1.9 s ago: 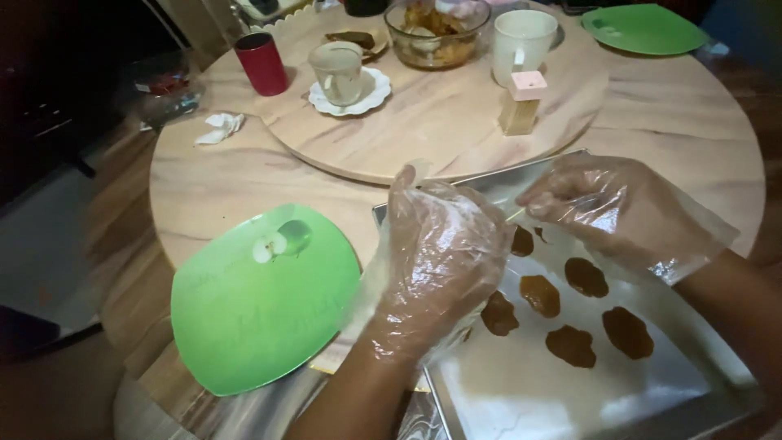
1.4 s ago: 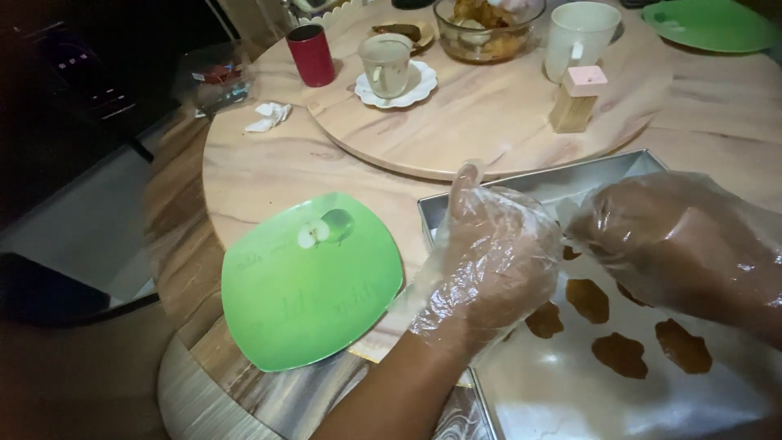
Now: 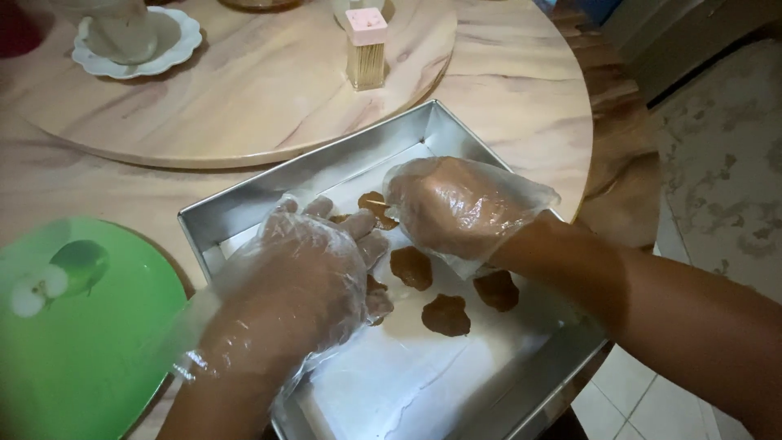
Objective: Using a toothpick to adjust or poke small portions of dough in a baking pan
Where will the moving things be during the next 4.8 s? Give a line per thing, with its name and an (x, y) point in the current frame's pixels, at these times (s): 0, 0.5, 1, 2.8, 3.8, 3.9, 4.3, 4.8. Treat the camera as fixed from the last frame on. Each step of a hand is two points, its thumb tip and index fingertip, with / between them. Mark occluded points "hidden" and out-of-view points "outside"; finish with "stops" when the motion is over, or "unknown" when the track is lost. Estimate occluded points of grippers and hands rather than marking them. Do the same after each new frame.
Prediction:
wooden toothpick: (380, 204) (384, 195) (382, 197) (383, 194) (399, 214) (400, 217) (400, 223) (400, 179)
left hand: (388, 296)/(384, 237) (405, 303)/(394, 233) (404, 306)/(396, 237) (399, 299)/(393, 234) (401, 299)/(388, 248) (400, 298)/(388, 244) (400, 295)/(388, 244) (383, 228)/(371, 201)
right hand: (429, 202)/(432, 206) (405, 194)/(406, 200) (381, 202)/(415, 211) (414, 195)/(409, 202) (422, 209)/(430, 246) (413, 215)/(424, 259) (423, 228)/(416, 247) (520, 213)/(422, 187)

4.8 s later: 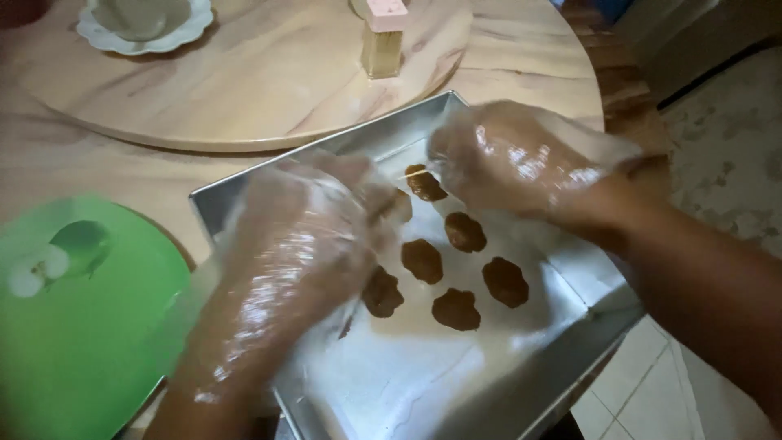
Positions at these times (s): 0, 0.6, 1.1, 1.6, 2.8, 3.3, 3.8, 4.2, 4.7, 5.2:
wooden toothpick: (413, 174) (394, 200) (395, 202) (404, 196) (404, 161) (399, 173) (400, 179) (408, 179) (406, 168) (403, 168)
left hand: (394, 222)/(381, 196) (288, 174)/(298, 203) (283, 183)/(295, 168) (283, 167)/(298, 162) (277, 182)/(297, 162) (339, 200)/(297, 144) (420, 320)/(417, 255) (434, 324)/(409, 271) (427, 331)/(411, 256) (427, 331)/(407, 258)
right hand: (534, 210)/(435, 182) (431, 195)/(413, 194) (450, 198)/(442, 191) (451, 194)/(446, 197) (437, 102)/(428, 124) (439, 155)/(425, 158) (423, 156)/(422, 157) (434, 168)/(466, 170) (445, 153)/(439, 156) (430, 159)/(445, 148)

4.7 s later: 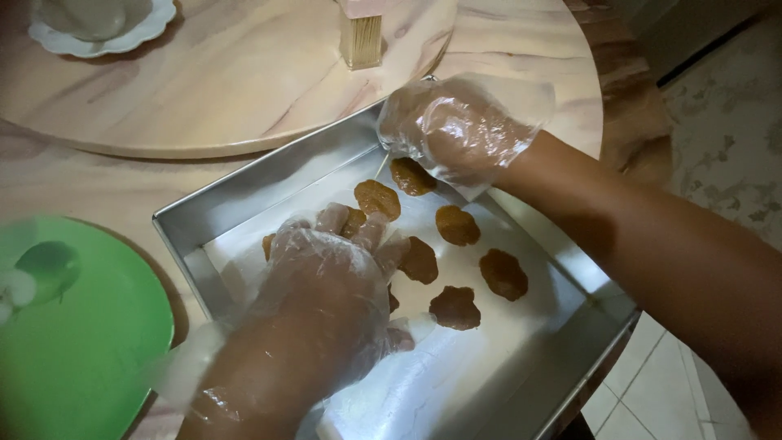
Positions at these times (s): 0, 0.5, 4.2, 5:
wooden toothpick: (381, 166) (384, 163) (381, 202) (384, 201)
right hand: (423, 148)/(418, 151) (413, 152)/(428, 139) (479, 201)/(471, 216) (409, 164)/(433, 179)

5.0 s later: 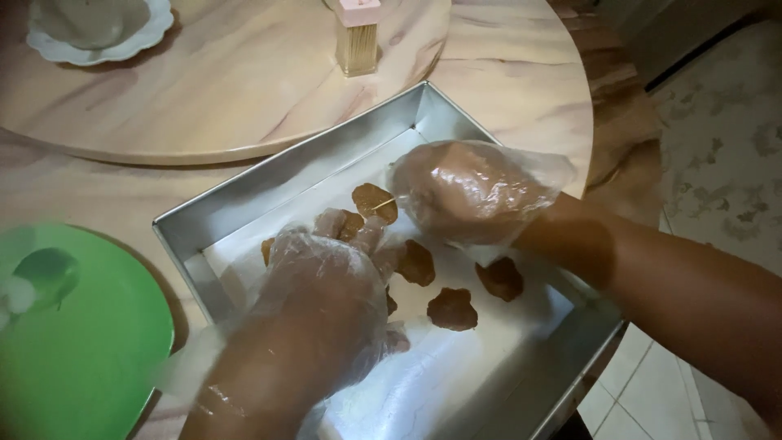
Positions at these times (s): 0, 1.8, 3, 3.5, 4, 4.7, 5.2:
wooden toothpick: (382, 204) (393, 190) (399, 171) (396, 182) (402, 169) (408, 208) (392, 209)
left hand: (412, 339)/(394, 268) (414, 343)/(412, 275) (412, 340)/(401, 266) (417, 335)/(400, 251) (409, 317)/(389, 255) (341, 256)/(352, 246) (382, 299)/(356, 279)
right hand: (406, 168)/(430, 182) (433, 151)/(409, 169) (428, 157)/(431, 152) (429, 132)/(444, 136) (446, 122)/(448, 136) (488, 181)/(497, 190) (450, 171)/(460, 200)

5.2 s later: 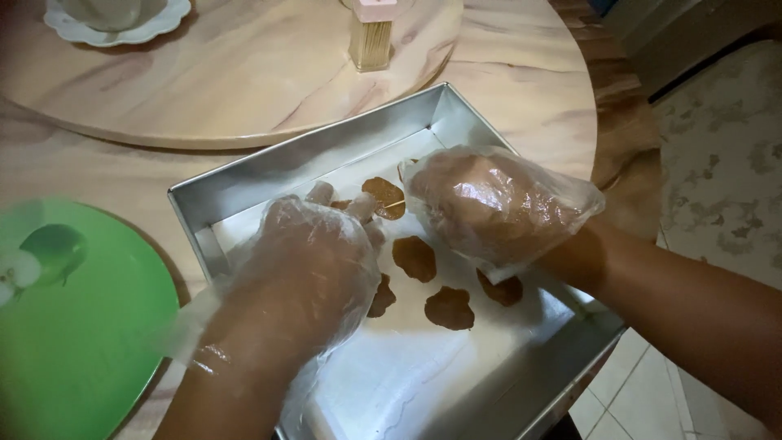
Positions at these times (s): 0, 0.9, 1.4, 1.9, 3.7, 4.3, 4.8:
wooden toothpick: (396, 204) (396, 202) (410, 192) (409, 190) (408, 170) (380, 179) (376, 185)
left hand: (383, 293)/(357, 273) (383, 283)/(370, 247) (353, 273)/(363, 267) (362, 268)/(377, 239) (377, 290)/(374, 249) (388, 297)/(370, 261) (386, 301)/(372, 252)
right hand: (454, 170)/(465, 197) (477, 127)/(429, 189) (469, 188)/(433, 181) (474, 145)/(486, 125) (498, 144)/(459, 170) (445, 171)/(454, 202) (472, 193)/(483, 212)

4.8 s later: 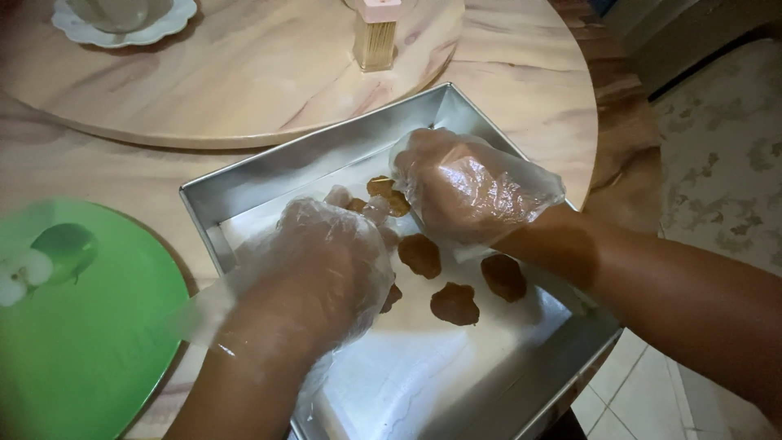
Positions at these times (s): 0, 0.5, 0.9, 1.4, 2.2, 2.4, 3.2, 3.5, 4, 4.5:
wooden toothpick: (384, 181) (388, 183) (395, 191) (399, 204) hidden hidden (418, 180) (418, 182) (409, 182) (408, 180)
left hand: (392, 296)/(378, 248) (393, 286)/(382, 247) (388, 285)/(377, 251) (386, 284)/(374, 246) (382, 281)/(375, 231) (373, 284)/(376, 272) (277, 167)/(280, 142) (282, 171)/(293, 170) (281, 183)/(313, 166) (286, 191)/(306, 167)
right hand: (478, 188)/(489, 207) (444, 167)/(450, 168) (439, 177)/(460, 215) (421, 178)/(387, 237) (469, 158)/(454, 208) (429, 198)/(423, 207) (424, 152)/(425, 156) (426, 166)/(431, 162) (433, 173)/(417, 165) (432, 162)/(410, 163)

